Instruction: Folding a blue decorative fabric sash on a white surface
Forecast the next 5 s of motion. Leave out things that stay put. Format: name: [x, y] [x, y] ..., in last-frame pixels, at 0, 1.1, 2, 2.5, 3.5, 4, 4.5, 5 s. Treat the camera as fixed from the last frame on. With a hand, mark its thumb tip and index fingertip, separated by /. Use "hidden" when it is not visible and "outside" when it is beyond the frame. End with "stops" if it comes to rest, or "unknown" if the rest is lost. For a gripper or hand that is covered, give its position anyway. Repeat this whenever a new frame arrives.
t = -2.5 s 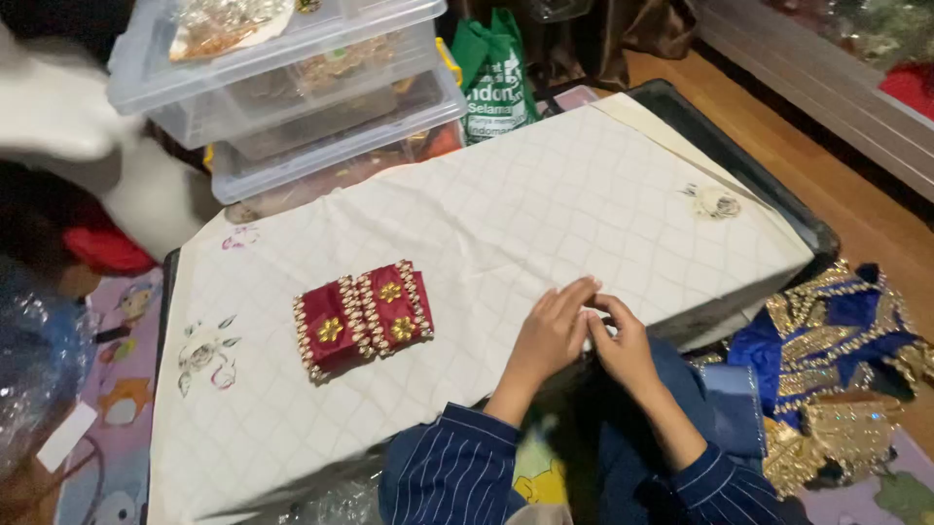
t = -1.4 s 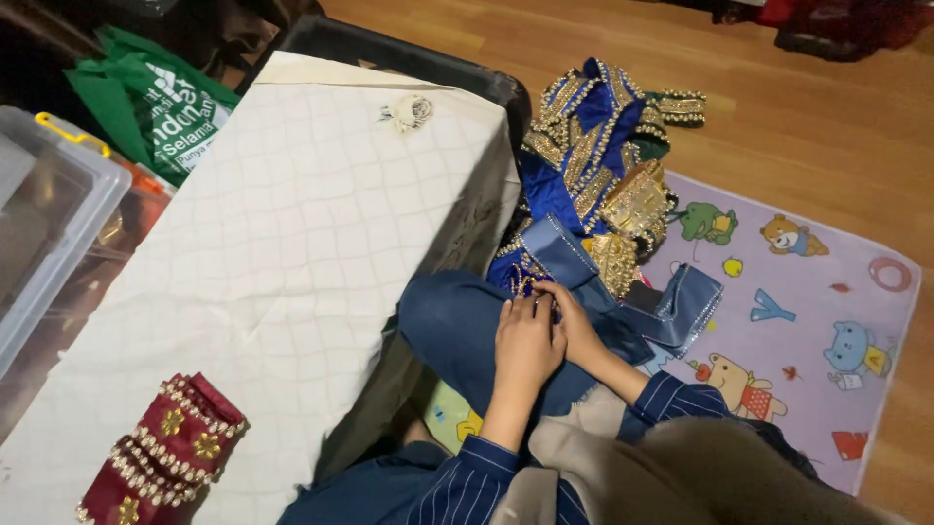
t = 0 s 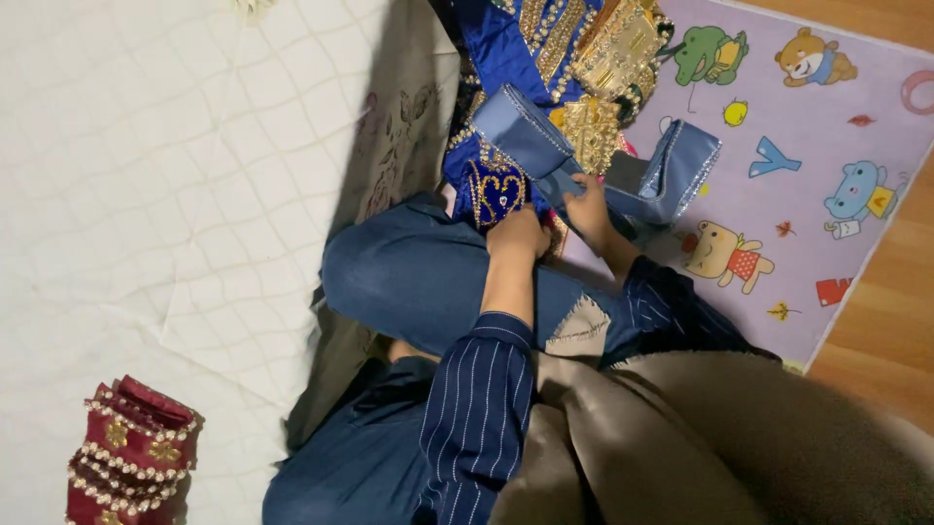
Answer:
blue satin sash with silver trim: [562, 178] [536, 166] outside outside outside [29, 449] outside outside
left hand: [545, 231]/[528, 218] [520, 165]/[521, 176] [150, 406]/[59, 242] outside [196, 334]/[166, 307] [187, 314]/[249, 319] [132, 342]/[184, 327] [75, 396]/[111, 366]
right hand: [565, 196]/[573, 178] [563, 180]/[574, 196] [481, 266]/[502, 274] [280, 392]/[214, 318] [130, 278]/[83, 267] [110, 299]/[108, 280] [122, 319]/[69, 292] [167, 312]/[167, 264]

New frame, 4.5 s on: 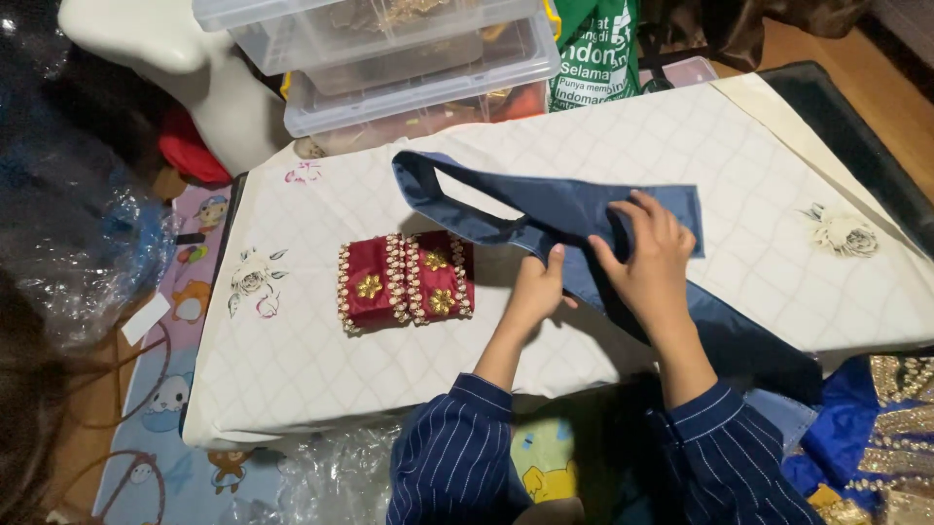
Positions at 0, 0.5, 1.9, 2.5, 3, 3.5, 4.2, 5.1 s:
blue satin sash with silver trim: [581, 248] [558, 237] [556, 228] [551, 201] [491, 220] [569, 162] [578, 177] [516, 189]
left hand: [555, 245]/[569, 272] [505, 225]/[517, 232] [569, 250]/[578, 251] [608, 295]/[608, 266] [505, 229]/[508, 237] [608, 299]/[596, 271] [583, 269]/[581, 270] [531, 252]/[499, 214]
right hand: [590, 240]/[612, 206] [605, 267]/[628, 247] [654, 298]/[667, 295] [621, 255]/[624, 257] [617, 299]/[615, 294] [615, 241]/[609, 248] [610, 245]/[607, 234] [592, 273]/[596, 283]

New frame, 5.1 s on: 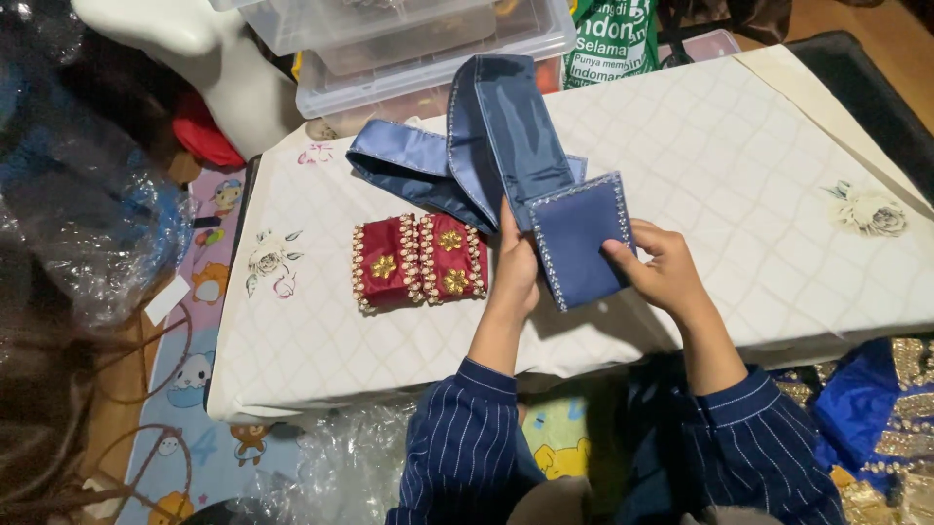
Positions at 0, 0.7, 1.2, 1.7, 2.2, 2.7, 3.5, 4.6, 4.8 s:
blue satin sash with silver trim: [525, 160] [544, 164] [581, 166] [566, 167] [540, 172] [536, 185] [544, 192] [561, 219] [564, 226]
left hand: [542, 225]/[509, 187] [558, 224]/[547, 213] [579, 220]/[581, 226] [571, 218]/[576, 222] [551, 217]/[555, 207] [562, 232]/[564, 221] [561, 222]/[551, 212] [564, 217]/[567, 208] [555, 217]/[560, 223]
right hand: [603, 245]/[608, 255] [612, 227]/[623, 218] [615, 213]/[609, 228] [611, 227]/[610, 254] [601, 250]/[596, 207] [604, 247]/[597, 240] [599, 223]/[611, 219] [608, 231]/[609, 272] [634, 225]/[606, 231]

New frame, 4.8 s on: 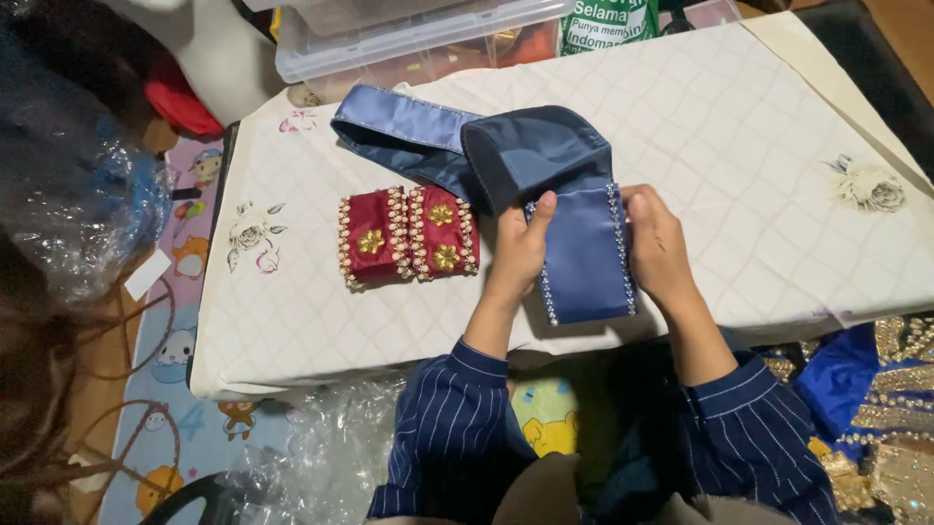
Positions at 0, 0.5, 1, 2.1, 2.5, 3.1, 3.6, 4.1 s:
blue satin sash with silver trim: [562, 197] [561, 201] [578, 174] [554, 186] [591, 212] [583, 225] [582, 223] [575, 217]
left hand: [553, 187]/[558, 194] [540, 188]/[545, 186] [544, 204]/[545, 167] [563, 214]/[544, 183] [586, 253]/[585, 191] [572, 212]/[572, 184] [554, 208]/[562, 204] [543, 210]/[547, 194]
right hand: [635, 196]/[605, 203] [596, 222]/[594, 207] [606, 215]/[616, 236] [623, 192]/[630, 170] [662, 172]/[628, 190] [621, 202]/[625, 191] [613, 205]/[612, 196] [592, 222]/[599, 177]

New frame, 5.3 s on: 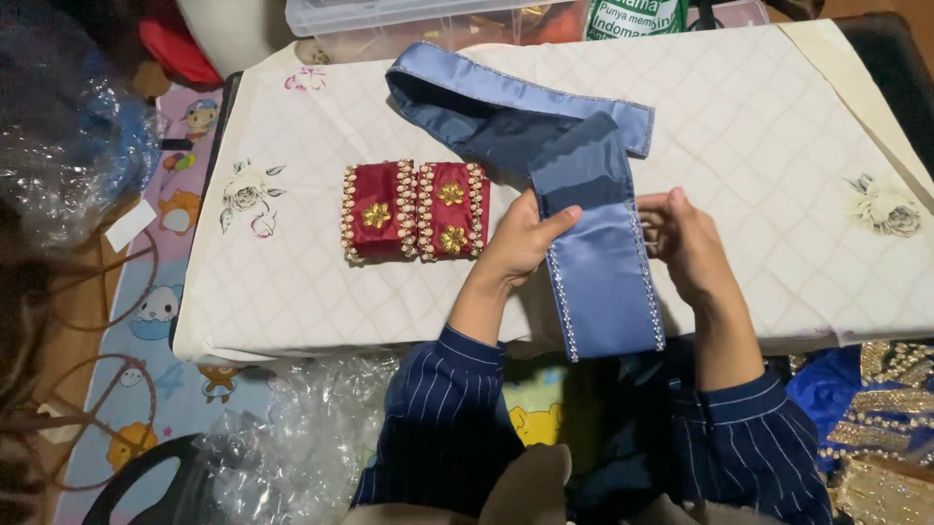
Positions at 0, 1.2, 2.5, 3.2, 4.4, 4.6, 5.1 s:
blue satin sash with silver trim: [587, 219] [580, 209] [564, 189] [604, 223] [598, 220] stops
left hand: [578, 213]/[571, 194] [560, 195]/[555, 178] [561, 210]/[559, 194] [592, 247]/[595, 213] [567, 189]/[567, 181] [563, 193]/[558, 185] [558, 197]/[556, 186]
right hand: [684, 188]/[633, 203] [635, 195]/[633, 166] [593, 237]/[614, 260] [670, 190]/[644, 195] [647, 194]/[626, 187] stops

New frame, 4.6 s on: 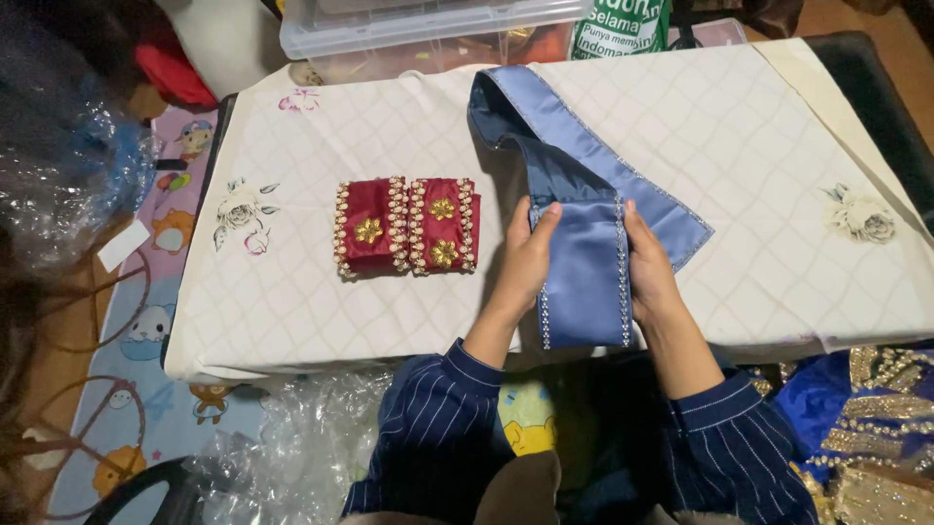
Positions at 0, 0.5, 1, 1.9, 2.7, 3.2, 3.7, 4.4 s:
blue satin sash with silver trim: [584, 233] [584, 231] [582, 234] [598, 221] [594, 229] [573, 244] stops
left hand: [550, 210]/[546, 203] [546, 214]/[544, 203] [550, 227]/[533, 209] [599, 262]/[578, 257] [590, 246]/[575, 237] [549, 207]/[553, 211] [549, 208]/[551, 220] [545, 215]/[546, 205]
right hand: [634, 209]/[612, 205] [632, 210]/[613, 207] [614, 210]/[600, 208] [635, 194]/[629, 194] [625, 199]/[620, 188] [596, 220]/[592, 211] [608, 204]/[595, 211] [600, 210]/[597, 219]

